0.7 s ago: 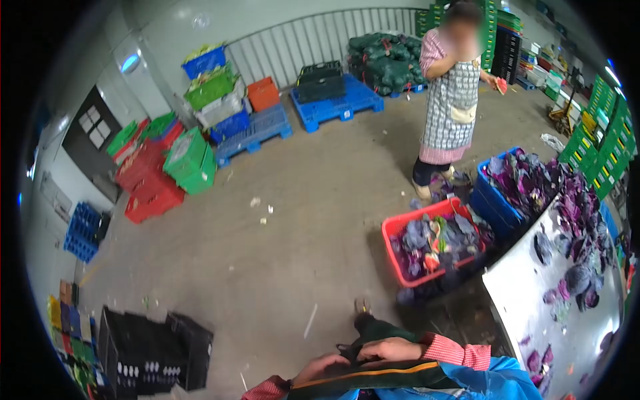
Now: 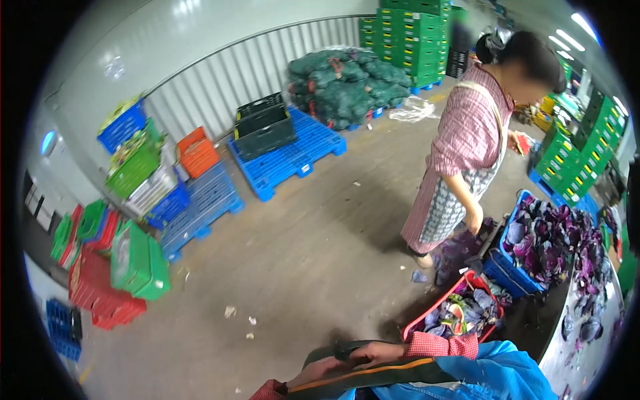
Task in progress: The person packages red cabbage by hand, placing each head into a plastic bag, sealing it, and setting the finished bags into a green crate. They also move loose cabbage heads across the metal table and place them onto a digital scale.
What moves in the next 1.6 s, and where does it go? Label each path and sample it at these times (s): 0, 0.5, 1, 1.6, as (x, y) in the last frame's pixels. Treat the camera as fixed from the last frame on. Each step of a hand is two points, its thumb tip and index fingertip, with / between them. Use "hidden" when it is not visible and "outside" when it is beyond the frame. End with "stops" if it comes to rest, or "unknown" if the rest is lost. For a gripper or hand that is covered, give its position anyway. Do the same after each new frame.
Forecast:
left hand: (340, 377)/(348, 368) (337, 211)/(340, 209) (372, 129)/(373, 130) (432, 96)/(431, 99)
right hand: (354, 370)/(353, 365) (351, 189)/(349, 195) (382, 113)/(381, 118) (469, 91)/(472, 94)

